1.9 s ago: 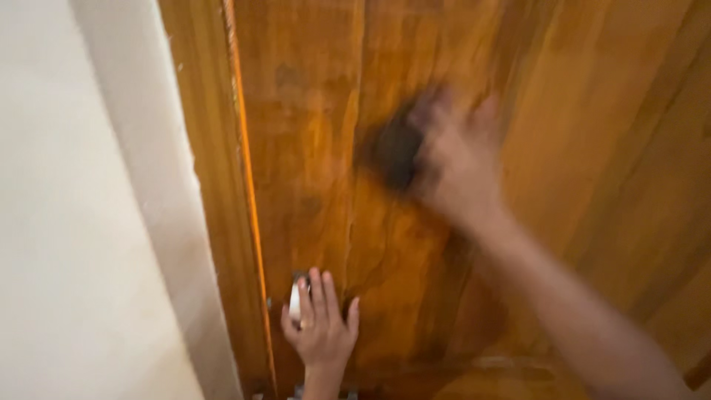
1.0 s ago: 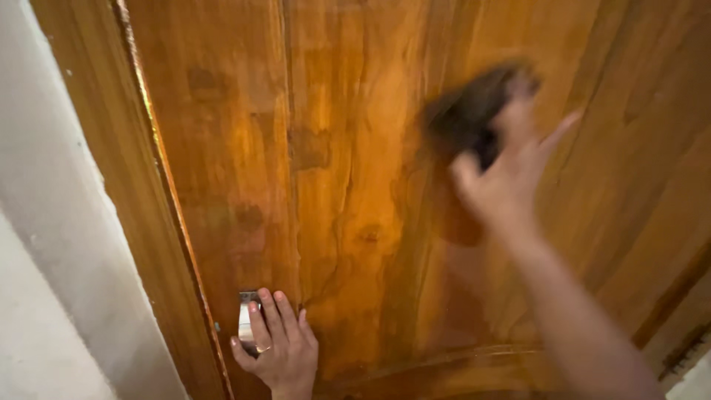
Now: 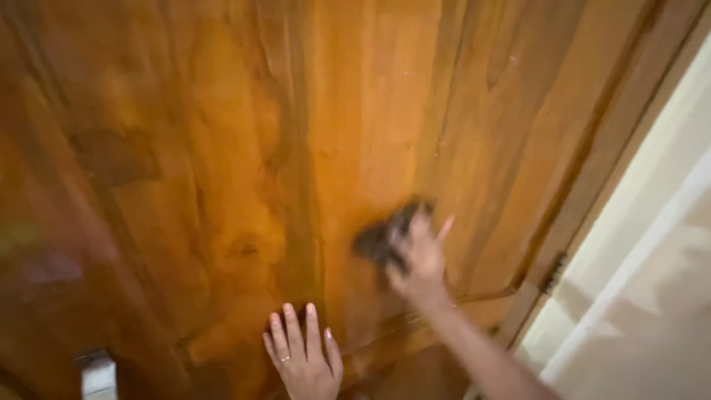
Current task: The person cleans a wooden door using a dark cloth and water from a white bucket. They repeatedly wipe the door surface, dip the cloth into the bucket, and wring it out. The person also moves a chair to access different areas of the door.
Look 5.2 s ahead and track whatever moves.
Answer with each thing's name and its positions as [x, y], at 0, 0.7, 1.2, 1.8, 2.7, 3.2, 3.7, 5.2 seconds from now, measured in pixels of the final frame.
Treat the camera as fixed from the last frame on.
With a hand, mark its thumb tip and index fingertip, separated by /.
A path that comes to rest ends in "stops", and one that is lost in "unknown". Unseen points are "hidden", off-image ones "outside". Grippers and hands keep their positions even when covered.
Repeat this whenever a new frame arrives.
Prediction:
dark cleaning cloth: [392, 237] [474, 300] [274, 393] [380, 334] [597, 299] [634, 189] [572, 320] outside
left hand: [328, 331]/[311, 309] [334, 345]/[322, 314] [360, 343]/[342, 306] [415, 332]/[396, 305] [583, 331]/[569, 311] [649, 239]/[640, 218] [642, 185]/[662, 151] [641, 181]/[656, 148]
right hand: [392, 256]/[392, 232] [466, 313]/[478, 298] outside/[294, 385] [372, 380]/[367, 361] [605, 312]/[608, 291] [635, 206]/[634, 185] [581, 340]/[570, 317] outside

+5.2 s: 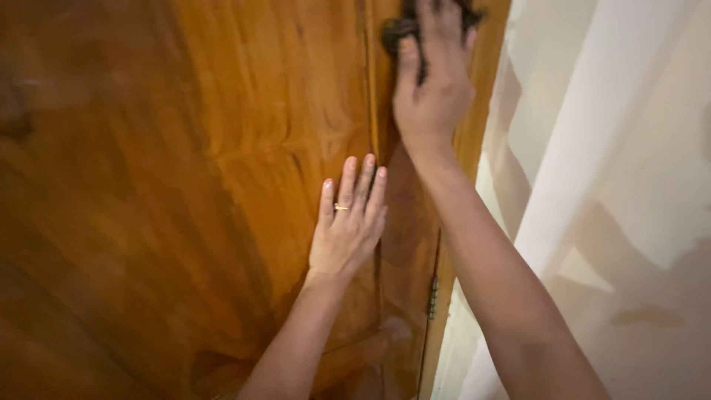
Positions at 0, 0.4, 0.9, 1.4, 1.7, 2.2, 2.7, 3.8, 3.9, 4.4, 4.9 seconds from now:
dark cleaning cloth: [425, 28] [410, 211] [317, 129] [83, 25] [10, 2] outside [69, 21] outside outside outside outside
left hand: [380, 206]/[377, 169] [383, 223]/[384, 207] [281, 245]/[271, 231] [17, 278]/outside outside outside [4, 200]/outside outside outside outside outside
right hand: [409, 50]/[426, 11] [388, 238]/[382, 212] [325, 146]/[328, 139] [41, 29]/outside [8, 34]/outside outside [58, 48]/[28, 31] outside outside outside outside

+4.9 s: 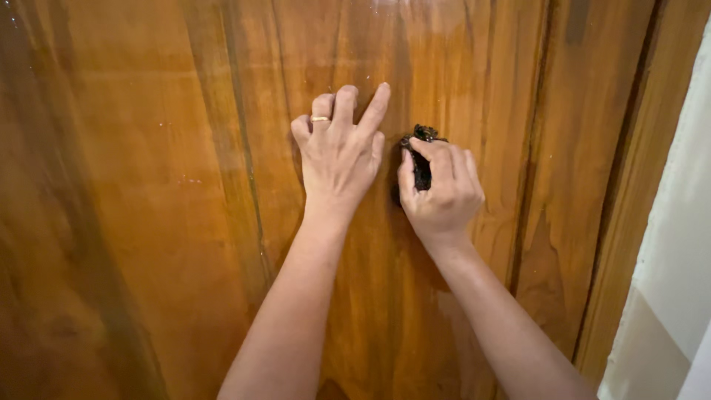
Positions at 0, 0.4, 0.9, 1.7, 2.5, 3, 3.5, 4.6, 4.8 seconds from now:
dark cleaning cloth: [420, 161] [420, 160] [425, 161] [423, 163] [420, 164] [398, 136] [249, 125] outside outside
left hand: [370, 131]/[380, 89] [354, 111]/[360, 84] [328, 106]/[335, 82] [331, 153]/[323, 147] [363, 164]/[355, 161] [375, 147]/[373, 127] [224, 185]/[210, 172] outside outside
right hand: [408, 152]/[416, 141] [408, 152]/[417, 142] [413, 153]/[421, 145] [410, 156]/[416, 147] [404, 160]/[414, 145] [376, 177]/[368, 147] [254, 168]/[229, 130] outside outside

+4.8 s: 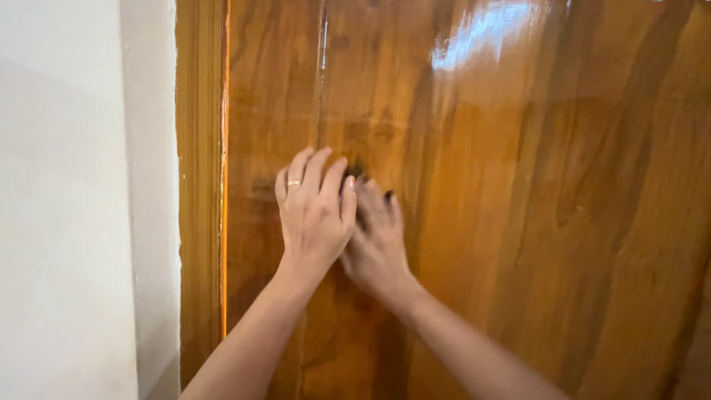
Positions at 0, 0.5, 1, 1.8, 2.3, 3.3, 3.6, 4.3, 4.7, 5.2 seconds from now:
dark cleaning cloth: [361, 189] [330, 181] outside [331, 219] [420, 37] outside outside [566, 82] outside outside
left hand: [350, 182]/[340, 160] [329, 183]/[302, 143] [315, 182]/[305, 162] [322, 204]/[306, 182] [452, 172]/[431, 136] [650, 155]/[632, 110] [690, 150]/[684, 120] [667, 9]/outside outside outside
right hand: [341, 234]/[338, 205] [341, 194]/[332, 177] outside [344, 251]/[325, 243] [433, 51]/[429, 36] outside outside [581, 111]/[588, 96] outside outside

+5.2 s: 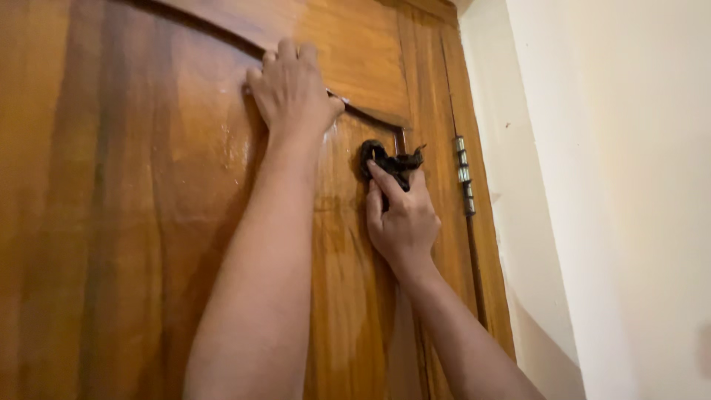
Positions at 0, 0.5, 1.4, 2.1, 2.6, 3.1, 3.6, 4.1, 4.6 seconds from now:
dark cleaning cloth: [389, 164] [386, 176] outside [489, 343] outside hidden hidden hidden hidden
left hand: [335, 104]/[303, 54] [296, 90]/[284, 63] outside outside unknown
right hand: [374, 185]/[372, 165] [374, 194]/[371, 174] outside [465, 370]/[465, 333] outside unknown

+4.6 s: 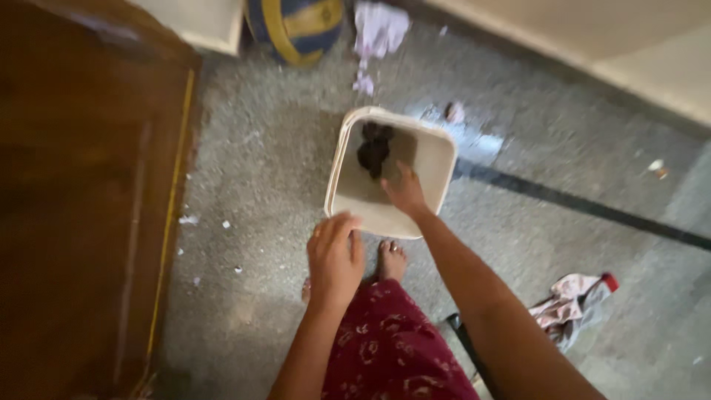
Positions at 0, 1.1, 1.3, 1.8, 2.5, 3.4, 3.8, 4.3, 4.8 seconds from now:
dark cleaning cloth: [374, 150] [406, 202] [418, 205] [410, 212] hidden [450, 200] [332, 227] outside outside
left hand: [356, 233]/[354, 218] [408, 184]/[398, 175] [416, 176]/[418, 179] [430, 182]/[425, 197] [412, 177]/[407, 165] [442, 263]/[439, 258] [309, 340]/[289, 324] outside outside
right hand: [382, 181]/[400, 157] [425, 192]/[405, 191] [437, 182]/[403, 184] [391, 229]/[392, 226] [397, 222]/[401, 219] [439, 211]/[422, 200] [330, 270]/[325, 216] outside outside

